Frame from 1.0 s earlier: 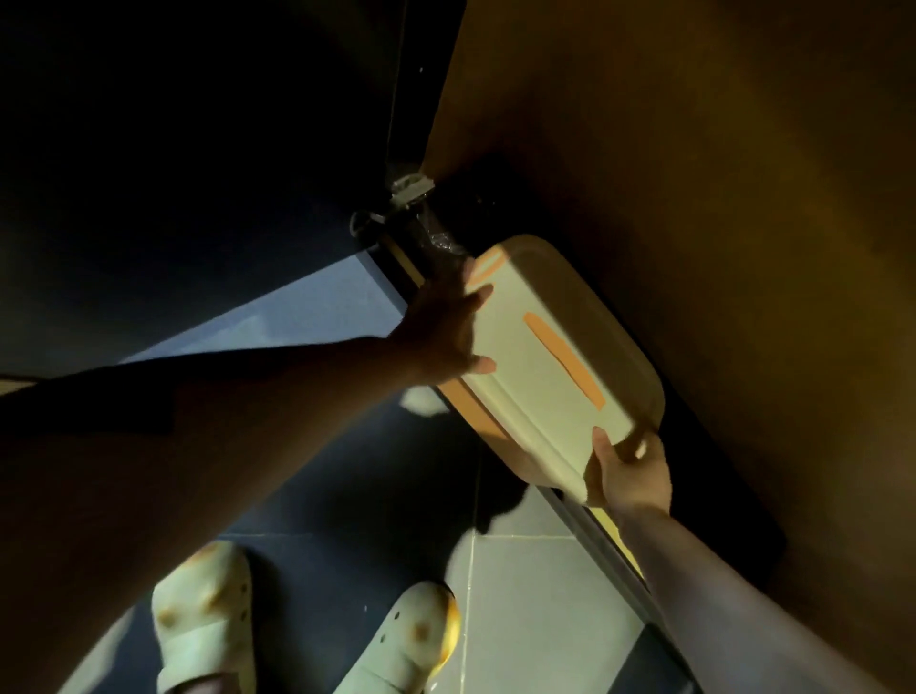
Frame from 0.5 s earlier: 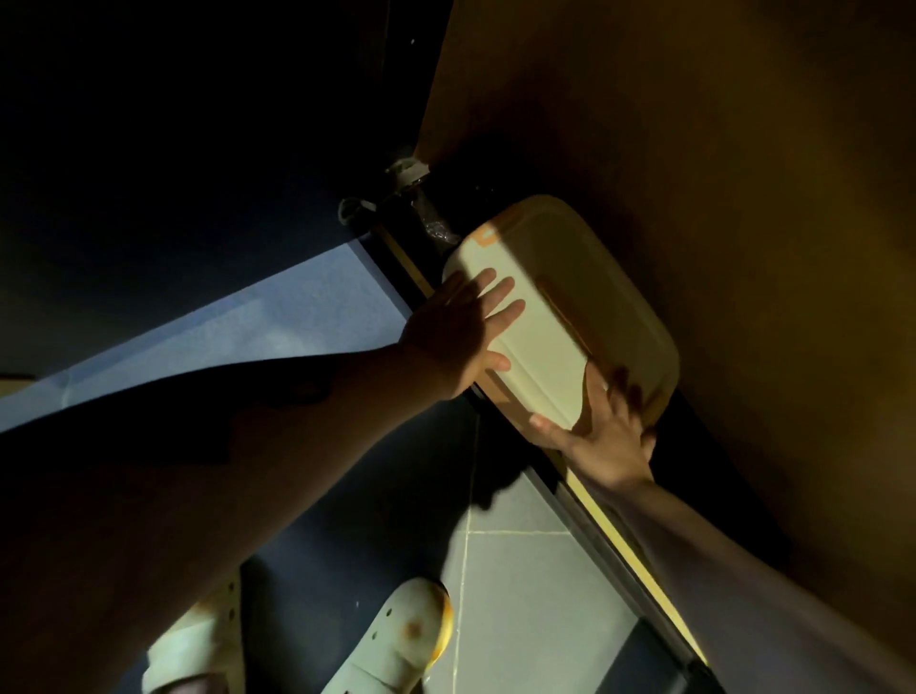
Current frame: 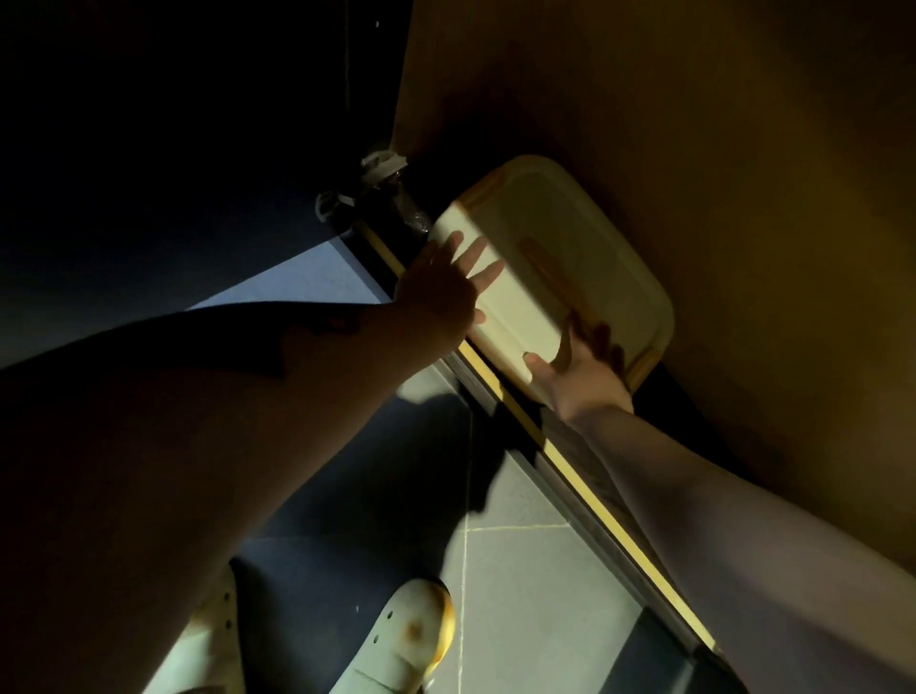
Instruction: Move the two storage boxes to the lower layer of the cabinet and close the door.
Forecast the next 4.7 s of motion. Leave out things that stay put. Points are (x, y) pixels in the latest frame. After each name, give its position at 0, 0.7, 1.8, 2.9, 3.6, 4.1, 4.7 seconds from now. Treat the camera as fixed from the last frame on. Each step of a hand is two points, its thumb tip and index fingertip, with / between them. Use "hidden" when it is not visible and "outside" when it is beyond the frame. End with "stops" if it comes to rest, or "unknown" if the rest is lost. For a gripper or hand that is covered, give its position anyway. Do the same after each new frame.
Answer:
storage box with orange handle: (552, 279) (575, 295) stops
storage box with blue handle: hidden hidden hidden hidden outside outside (699, 557)
right hand: (531, 349)/(574, 322) (829, 531)/outside unknown

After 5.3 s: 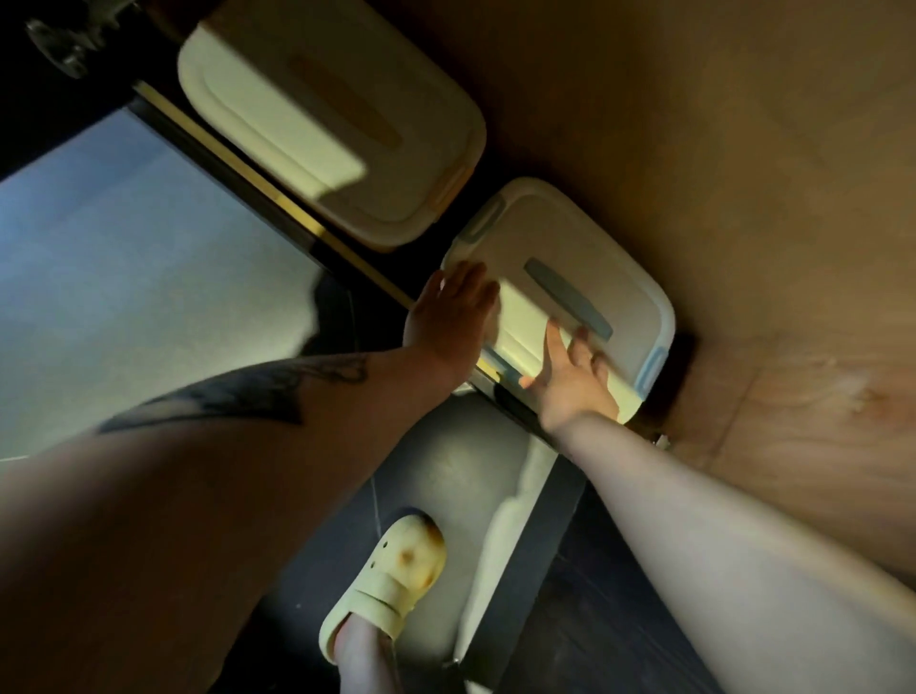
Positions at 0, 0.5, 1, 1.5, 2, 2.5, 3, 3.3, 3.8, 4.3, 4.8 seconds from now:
dark cabinet door: (601, 615) (601, 615) (601, 615) (601, 615) (601, 615) (601, 615) (601, 615) (681, 645) (642, 548) (654, 455) (708, 454)
left hand: (477, 314)/(495, 271) (403, 342)/(405, 290) unknown
right hand: (531, 377)/(554, 317) (487, 390)/(506, 329) unknown

